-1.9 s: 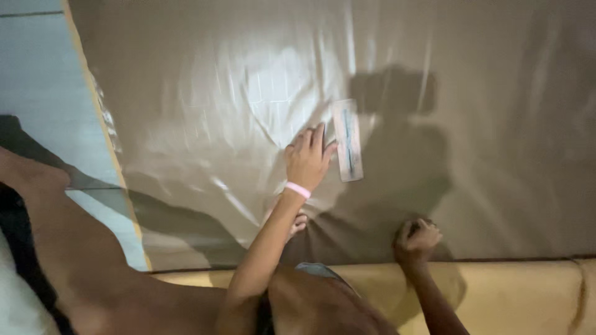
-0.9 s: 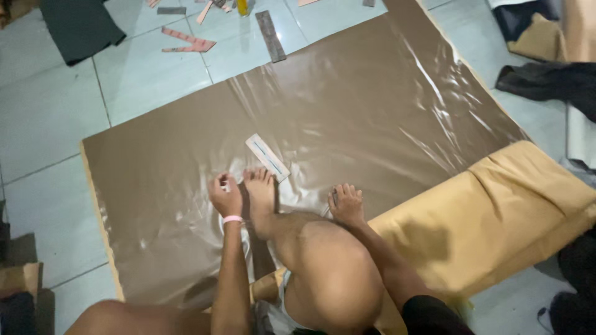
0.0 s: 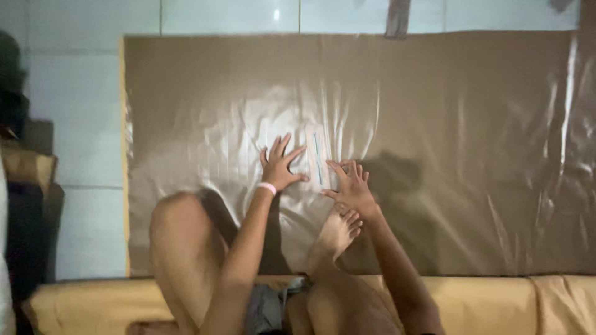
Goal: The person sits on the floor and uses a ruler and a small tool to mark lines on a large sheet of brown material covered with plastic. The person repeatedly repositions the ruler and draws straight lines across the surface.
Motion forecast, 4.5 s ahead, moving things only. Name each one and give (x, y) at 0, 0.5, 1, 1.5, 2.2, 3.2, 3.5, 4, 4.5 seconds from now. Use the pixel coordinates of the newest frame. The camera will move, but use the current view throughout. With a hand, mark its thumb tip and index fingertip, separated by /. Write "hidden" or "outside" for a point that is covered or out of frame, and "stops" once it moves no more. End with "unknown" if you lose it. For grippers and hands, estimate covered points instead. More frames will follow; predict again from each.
pale pink rectangular ruler template with blue center line: (318, 158) (317, 164) (318, 164) (318, 162) (320, 162) (322, 162) (322, 161) (321, 161) (343, 163)
thin marking pen: hidden hidden hidden hidden (342, 130) hidden hidden hidden (356, 190)
left hand: (311, 182)/(308, 145) (308, 191)/(307, 153) (309, 193)/(309, 153) (310, 194)/(310, 151) (311, 193)/(324, 146) (314, 196)/(320, 144) (314, 195)/(314, 144) (313, 198)/(318, 150) (334, 201)/(344, 162)
right hand: (319, 195)/(325, 161) (320, 200)/(328, 172) (322, 200)/(329, 173) (323, 198)/(330, 170) (353, 139)/(348, 133) (350, 188)/(343, 181) (333, 171)/(325, 166) (337, 202)/(327, 199) (368, 201)/(362, 194)

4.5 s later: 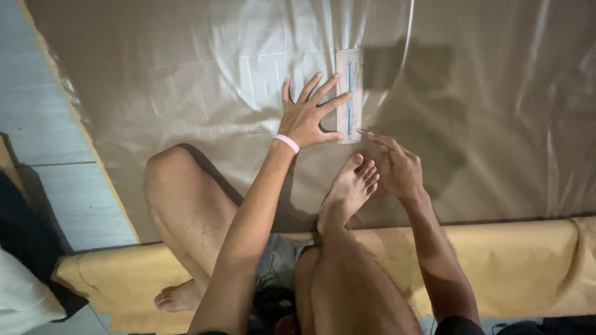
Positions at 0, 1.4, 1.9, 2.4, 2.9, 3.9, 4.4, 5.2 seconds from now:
pale pink rectangular ruler template with blue center line: (349, 96) (346, 96) (347, 97) (346, 96) (347, 96) (370, 97) stops
thin marking pen: (367, 133) (378, 62) (356, 160) (356, 141) (356, 119) (389, 140) (390, 138) (377, 144)
left hand: (340, 145)/(350, 96) (339, 144)/(347, 96) (339, 145)/(347, 99) (338, 144)/(342, 87) (339, 143)/(337, 79) (361, 145)/(372, 96) (360, 148)/(370, 97) (361, 143)/(369, 95)
right hand: (381, 145)/(374, 137) (388, 77)/(383, 67) (367, 170)/(360, 155) (379, 136)/(378, 122) (363, 136)/(357, 130) (405, 150)/(397, 142) (408, 148)/(400, 140) (401, 89)/(396, 71)

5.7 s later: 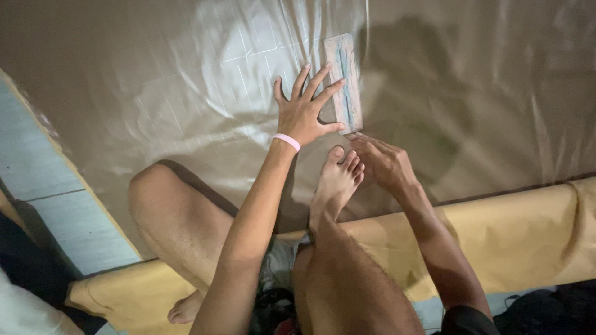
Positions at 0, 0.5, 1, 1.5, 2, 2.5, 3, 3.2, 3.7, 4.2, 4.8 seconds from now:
pale pink rectangular ruler template with blue center line: (344, 85) (342, 83) (342, 84) (367, 79) (370, 80) (370, 80) (369, 80) (369, 81) (368, 80) (367, 79) (385, 79)
thin marking pen: (349, 137) (343, 61) (356, 130) (385, 125) (387, 125) (388, 121) (392, 33) hidden hidden hidden (405, 114)
left hand: (342, 133)/(342, 82) (339, 131)/(331, 66) (339, 129)/(333, 70) (364, 129)/(371, 80) (366, 131)/(374, 81) (367, 133)/(373, 84) (367, 132)/(372, 84) (368, 130)/(374, 83) (365, 130)/(373, 83) (364, 129)/(359, 63) (379, 128)/(389, 77)
right hand: (366, 155)/(356, 142) (360, 87)/(350, 72) (368, 152)/(358, 137) (407, 139)/(397, 129) (407, 135)/(398, 128) (411, 131)/(401, 124) (409, 55)/(402, 33) (396, 92)/(390, 77) (408, 145)/(399, 131) (384, 101)/(379, 87) (424, 132)/(415, 121)

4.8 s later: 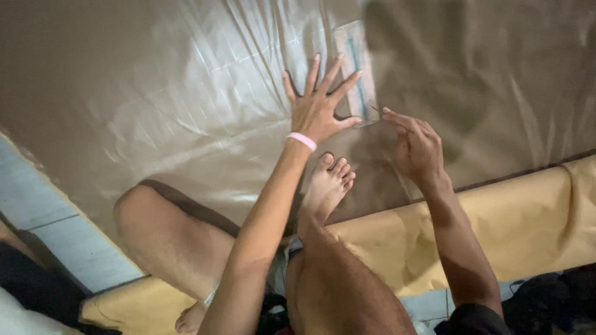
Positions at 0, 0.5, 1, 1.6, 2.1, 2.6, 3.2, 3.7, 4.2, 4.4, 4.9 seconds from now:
pale pink rectangular ruler template with blue center line: (357, 73) (368, 66) (368, 66) (367, 67) (368, 66) (366, 66) (366, 66) (411, 54) (420, 53) stops
thin marking pen: (378, 110) (393, 116) (389, 114) (383, 19) (372, 126) (373, 46) hidden hidden hidden hidden hidden
left hand: (357, 125)/(359, 72) (368, 121)/(370, 66) (369, 122)/(370, 67) (369, 123)/(369, 69) (368, 121)/(369, 68) (370, 121)/(354, 55) (365, 123)/(357, 62) (401, 93)/(392, 48) (365, 77)/(351, 42) (384, 87)/(362, 52) (444, 139)/(452, 119)
right hand: (400, 126)/(388, 115) (417, 125)/(408, 120) (413, 121)/(403, 115) (397, 39)/(391, 22) (393, 142)/(384, 129) (388, 63)/(382, 55) (417, 129)/(407, 122) (474, 123)/(483, 121) (473, 106)/(498, 89) (482, 107)/(508, 91) (501, 70)/(508, 40)

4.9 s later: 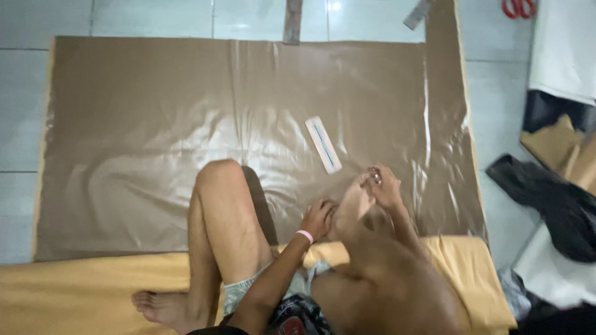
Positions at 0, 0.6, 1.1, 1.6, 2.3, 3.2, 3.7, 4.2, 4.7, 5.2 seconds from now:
thin marking pen: hidden hidden hidden hidden hidden hidden (320, 185) (329, 182) (337, 180) (346, 178)
left hand: (336, 210)/(342, 198) (311, 167)/(309, 140) (306, 181)/(305, 145) (304, 181)/(303, 146) (303, 186)/(301, 147) (304, 187)/(314, 143) (304, 188)/(314, 144) (304, 186)/(303, 138) (305, 188)/(307, 148) (323, 188)/(328, 154)
right hand: (363, 172)/(368, 160) (315, 177)/(323, 146) (316, 183)/(323, 155) (314, 182)/(322, 154) (312, 180)/(319, 153) (328, 147)/(323, 141) (334, 192)/(323, 189) (319, 158)/(314, 154) (332, 179)/(326, 175) (360, 180)/(354, 179)

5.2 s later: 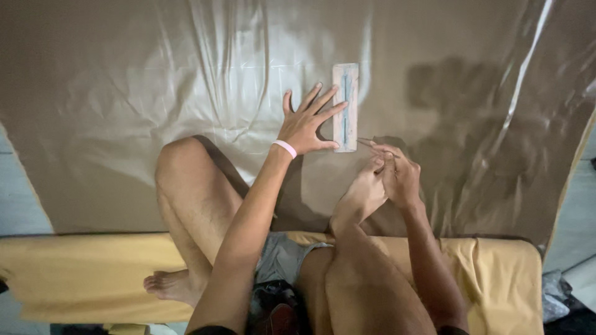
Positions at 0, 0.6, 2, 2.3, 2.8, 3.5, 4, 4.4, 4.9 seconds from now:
pale pink rectangular ruler template with blue center line: (346, 108) (345, 108) (344, 108) (343, 108) (343, 108) (370, 109) (368, 109) (369, 110) (367, 114)
thin marking pen: (367, 143) (372, 138) (371, 144) (376, 145) (384, 145) (395, 146) (402, 142) (403, 123) (394, 72)
left hand: (336, 154)/(347, 105) (335, 155)/(345, 105) (334, 154)/(344, 104) (334, 153)/(335, 89) (335, 154)/(339, 95) (358, 155)/(373, 109) (357, 158)/(372, 111) (358, 156)/(372, 113) (356, 158)/(368, 115)
right hand: (387, 150)/(378, 145) (392, 147)/(383, 140) (382, 161)/(374, 148) (355, 118)/(348, 109) (374, 157)/(367, 147) (414, 154)/(407, 148) (421, 149)/(414, 144) (423, 131)/(415, 126) (402, 90)/(399, 77)

